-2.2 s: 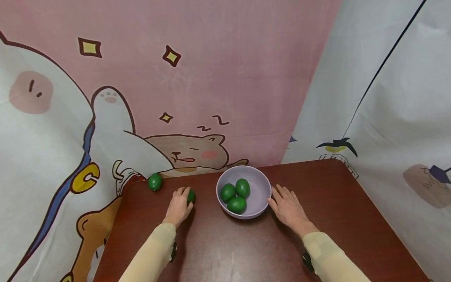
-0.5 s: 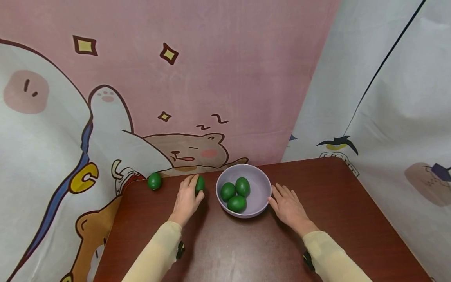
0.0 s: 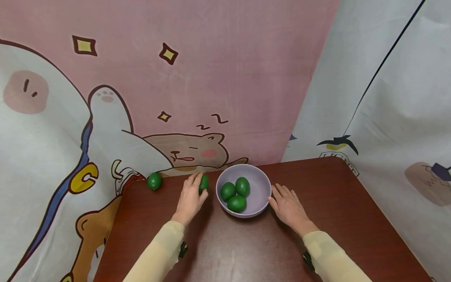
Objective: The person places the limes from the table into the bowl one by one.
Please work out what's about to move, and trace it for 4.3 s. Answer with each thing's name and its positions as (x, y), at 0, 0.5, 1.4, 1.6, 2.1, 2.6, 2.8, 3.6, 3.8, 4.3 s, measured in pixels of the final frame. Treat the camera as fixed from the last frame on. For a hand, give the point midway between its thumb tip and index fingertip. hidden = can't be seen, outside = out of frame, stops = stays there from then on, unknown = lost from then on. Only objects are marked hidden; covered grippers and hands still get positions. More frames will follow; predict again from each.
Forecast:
green lime: (202, 183) (208, 183) (220, 184) (222, 184) (227, 185) (232, 185) (234, 186) (242, 188) (245, 189) (249, 191)
left hand: (209, 182) (214, 182) (226, 182) (228, 183) (233, 184) (239, 186) (241, 186) (249, 189) (251, 189) (256, 192)

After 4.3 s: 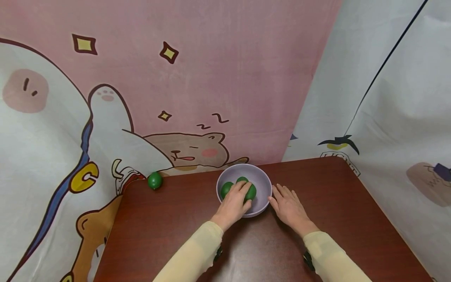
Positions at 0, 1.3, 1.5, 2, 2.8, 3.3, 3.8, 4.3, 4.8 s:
green lime: (249, 191) (255, 200) (255, 200) (255, 202) stops
left hand: (257, 192) (262, 200) (263, 200) (263, 202) (262, 203) (261, 201) (257, 199) (250, 200) (243, 199)

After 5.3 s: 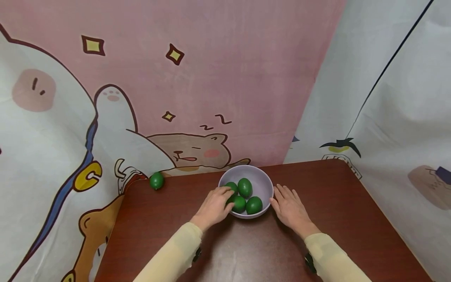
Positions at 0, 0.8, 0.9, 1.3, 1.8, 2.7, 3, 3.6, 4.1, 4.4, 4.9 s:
left hand: (239, 198) (224, 195) (223, 195) (217, 193) (207, 192) (196, 188) (193, 186) (186, 183) (180, 182) (177, 181) (171, 180)

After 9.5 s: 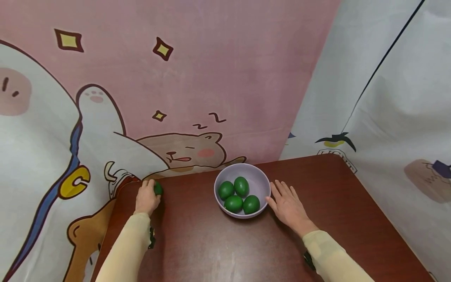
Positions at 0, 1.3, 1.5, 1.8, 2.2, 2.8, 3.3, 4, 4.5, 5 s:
green lime: (156, 189) (162, 197) (164, 197) (168, 198) (171, 199) (177, 199) (183, 199) (191, 198) (194, 198) (196, 196)
left hand: (161, 190) (169, 197) (170, 198) (174, 199) (178, 199) (184, 199) (190, 199) (198, 198) (202, 197) (202, 197)

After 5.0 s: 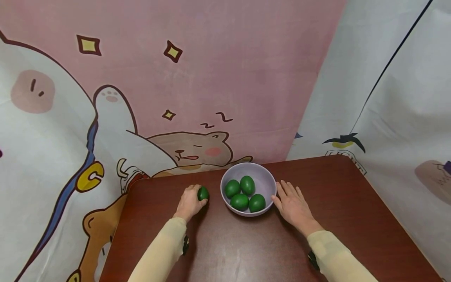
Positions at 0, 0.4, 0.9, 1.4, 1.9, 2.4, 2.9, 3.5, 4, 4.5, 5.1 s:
green lime: (202, 193) (203, 193) (204, 190) (205, 187) (208, 183) (211, 180) (218, 179) (227, 179) (235, 179) (241, 179) (248, 179)
left hand: (209, 194) (209, 194) (210, 191) (212, 187) (215, 182) (219, 179) (225, 178) (235, 178) (243, 179) (248, 179) (255, 179)

